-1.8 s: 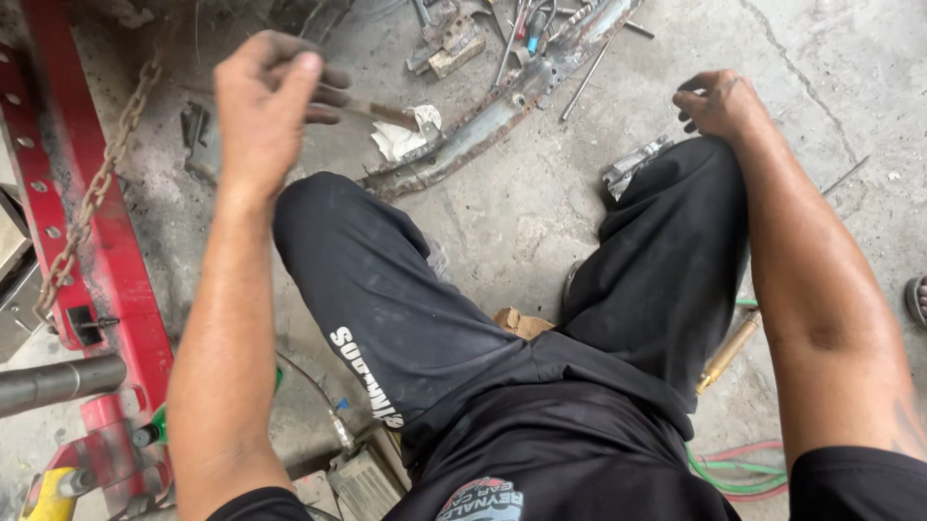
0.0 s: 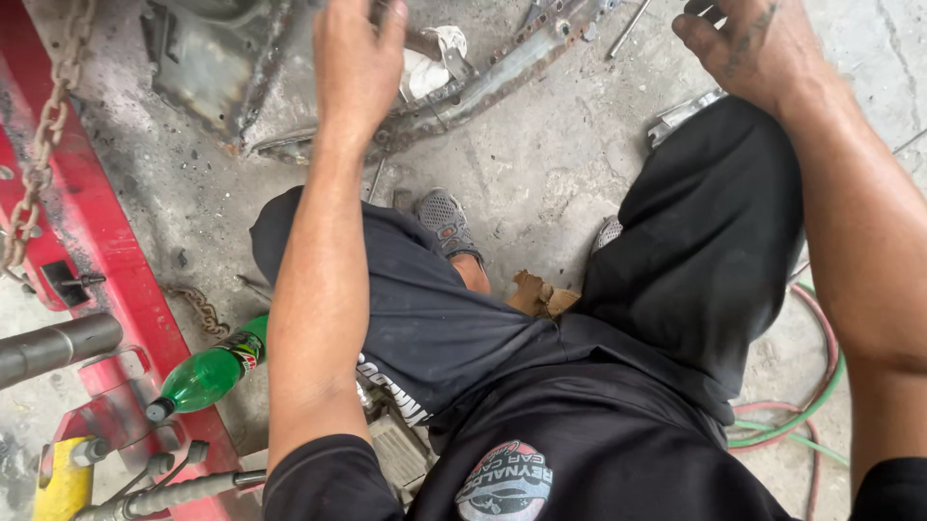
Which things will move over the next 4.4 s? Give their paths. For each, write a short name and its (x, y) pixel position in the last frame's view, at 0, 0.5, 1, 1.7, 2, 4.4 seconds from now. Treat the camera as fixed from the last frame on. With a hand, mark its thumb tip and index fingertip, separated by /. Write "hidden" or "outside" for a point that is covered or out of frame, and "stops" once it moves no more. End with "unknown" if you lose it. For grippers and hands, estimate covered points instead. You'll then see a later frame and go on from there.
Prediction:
white cloth rag: (432, 65) (432, 65) (430, 65) outside (507, 9) outside
left hand: (399, 1)/outside (402, 30)/(383, 21) (404, 94)/(405, 91) outside outside unknown
right hand: (688, 27)/(698, 10) outside (664, 83)/(660, 47) (620, 23)/outside (572, 49)/outside (575, 2)/outside

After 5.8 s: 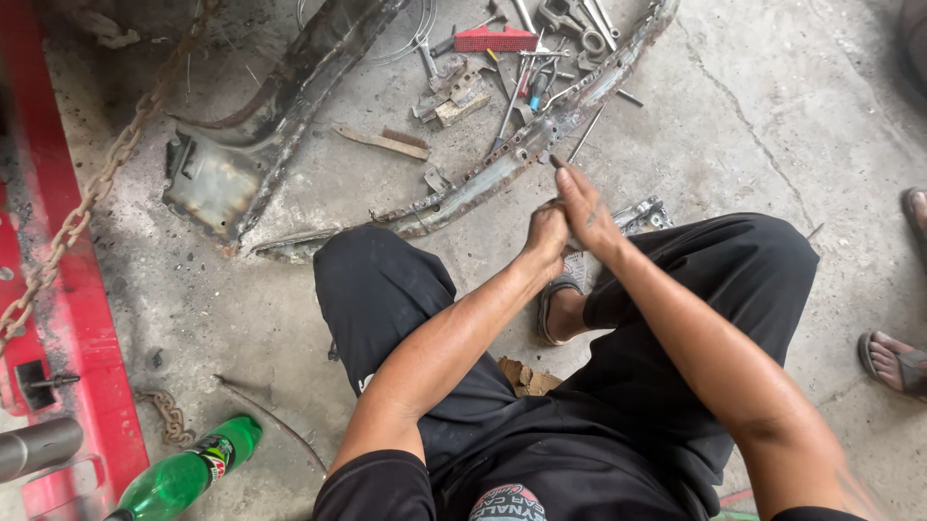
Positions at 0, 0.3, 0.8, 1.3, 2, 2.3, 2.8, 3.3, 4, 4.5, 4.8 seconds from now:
white cloth rag: hidden (579, 216) (651, 173) (630, 196) (619, 194) (578, 184) (504, 165) (517, 170) (555, 226) (516, 186) (506, 163)
narrow curved rusty metal strip: (514, 156) (514, 156) (514, 156) (489, 184) (511, 173) (519, 180) (560, 127) stops
left hand: (562, 196)/(580, 194) (558, 181)/(582, 187) (525, 260)/(516, 249) (393, 233)/(370, 215) (415, 226)/(402, 229) (434, 202)/(408, 192) (489, 124)/(512, 119) (506, 140)/(526, 135) (550, 196)/(558, 216) (505, 160)/(506, 165) (485, 145)/(495, 140)
right hand: (557, 172)/(550, 155) (567, 240)/(562, 178) (645, 188)/(635, 151) (635, 212)/(617, 165) (626, 214)/(605, 171) (599, 186)/(584, 139) (513, 184)/(517, 128) (531, 141)/(531, 110) (590, 114)/(558, 109) (583, 142)/(529, 134) (611, 123)/(544, 123)

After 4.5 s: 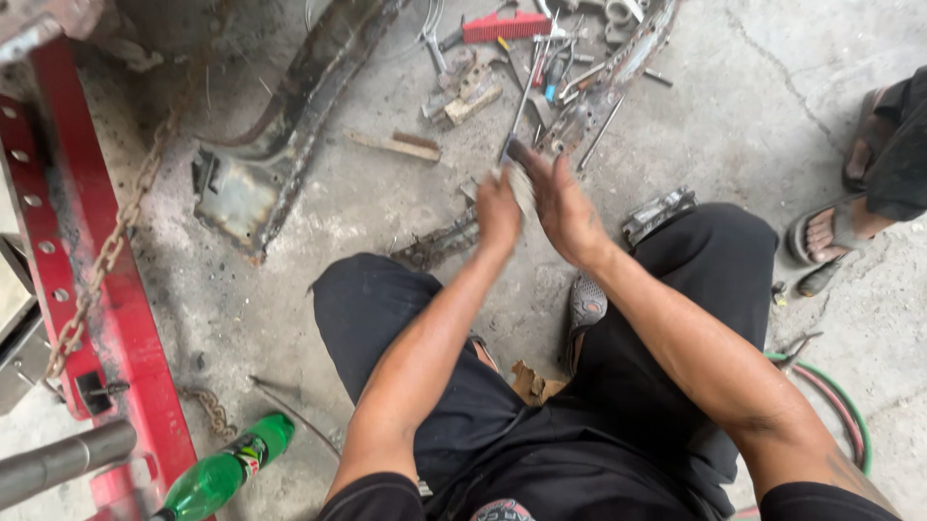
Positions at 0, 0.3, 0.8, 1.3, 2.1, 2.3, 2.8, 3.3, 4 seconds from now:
white cloth rag: (519, 188) (504, 168) (480, 157) (547, 157) (547, 200) (565, 198) (562, 203) (559, 205) (554, 224)
large curved gray car sill panel: (326, 72) (326, 72) (326, 72) (326, 72) (326, 72) (337, 63) (365, 68) (425, 99) (442, 126)
left hand: (505, 163)/(508, 166) (480, 151)/(493, 143) (470, 136)/(488, 143) (523, 155)/(556, 156) (361, 50)/(334, 25) (349, 28)/outside (372, 40)/(358, 32) (392, 112)/(384, 111) (392, 153)/(382, 144)
right hand: (571, 153)/(522, 140) (606, 127)/(541, 125) (496, 227)/(498, 176) (570, 182)/(532, 143) (582, 212)/(540, 197) (596, 225)/(553, 201) (597, 243)/(558, 207) (598, 232)/(550, 203) (574, 226)/(542, 214)

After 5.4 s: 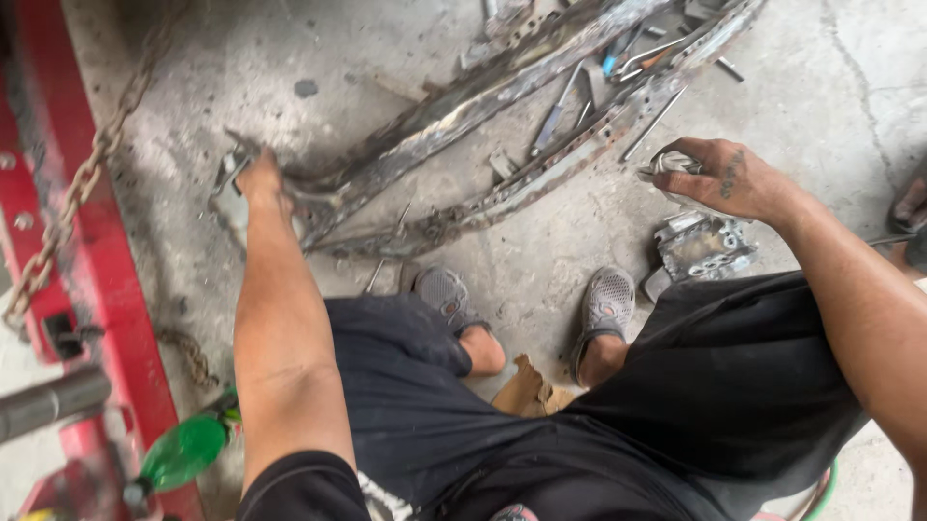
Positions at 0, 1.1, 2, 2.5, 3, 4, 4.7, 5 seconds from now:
white cloth rag: (674, 166) (625, 88) (673, 214) (638, 330) (676, 224) outside (437, 18) (493, 41)
large curved gray car sill panel: (485, 90) (518, 139) (532, 242) (503, 318) (426, 219) outside outside outside
left hand: (266, 134)/(251, 154) (311, 213)/(261, 210) (224, 335)/(127, 329) (64, 391)/outside outside outside (39, 33)/outside outside
right hand: (665, 180)/(672, 151) (630, 36)/(619, 46) (696, 166)/(699, 152) (664, 285)/(665, 262) (743, 143)/(806, 72) outside outside outside

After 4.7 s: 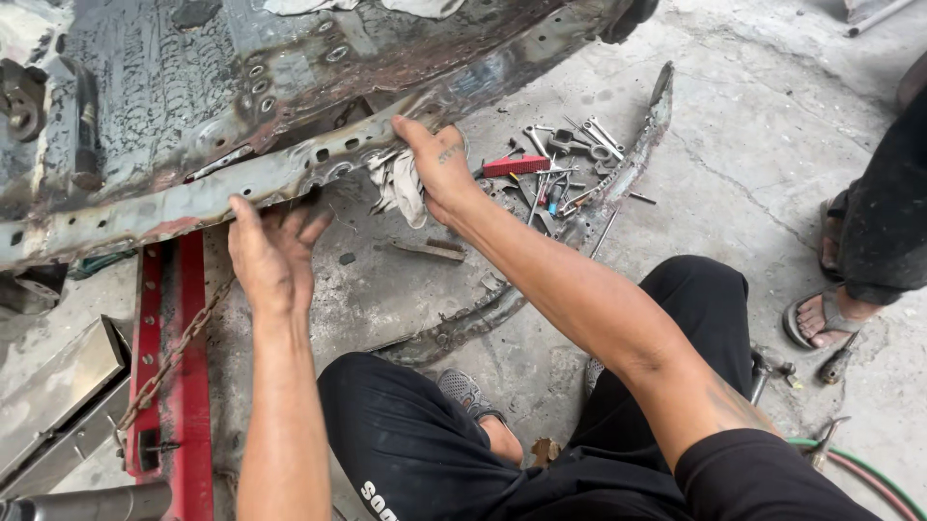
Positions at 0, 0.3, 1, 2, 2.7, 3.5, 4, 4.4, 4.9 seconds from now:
white cloth rag: (398, 185) (429, 191) (485, 150) hidden hidden (639, 272) hidden hidden hidden
large curved gray car sill panel: (319, 156) (320, 159) (311, 156) (296, 161) (312, 154) stops
left hand: (227, 208)/(252, 197) (243, 183)/(257, 164) (258, 182)/(256, 163) (317, 178)/(325, 154) (379, 175)/(377, 153) (454, 197)/(456, 193) (423, 266)/(419, 261) (412, 267)/(410, 266) (408, 268)/(401, 262)
right hand: (399, 122)/(392, 136) (422, 126)/(424, 138) (483, 95)/(472, 96) (600, 251)/(606, 236) (613, 251)/(616, 242) (602, 261)/(603, 249) (587, 265)/(588, 251) (569, 267)/(573, 254) (568, 263)/(567, 247)

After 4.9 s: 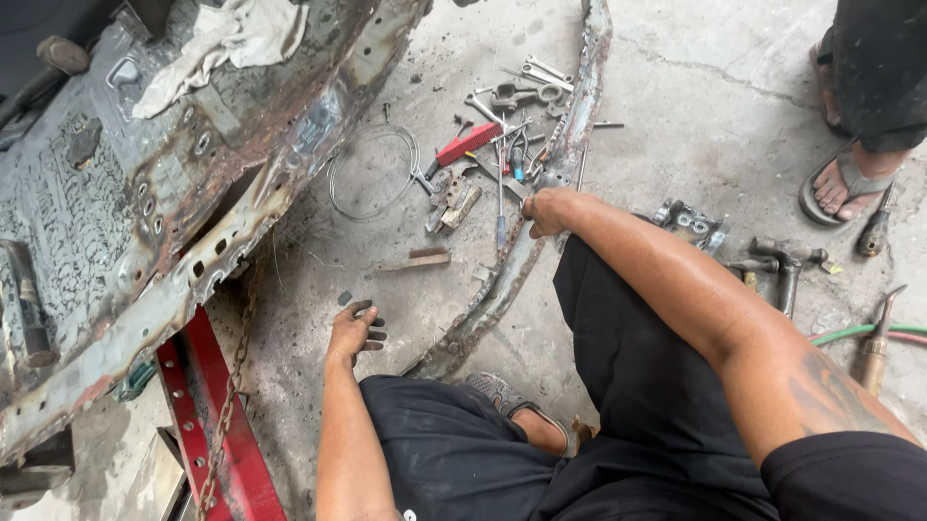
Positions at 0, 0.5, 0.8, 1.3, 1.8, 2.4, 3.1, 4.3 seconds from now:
white cloth rag: hidden hidden hidden hidden hidden hidden (560, 236) (583, 225)
right hand: (532, 239)/(527, 220) (530, 239)/(523, 218) (530, 240)/(521, 216) (523, 241)/(516, 218) (521, 242)/(517, 218) (522, 243)/(517, 220) (519, 251)/(514, 240) (555, 234)/(540, 246)

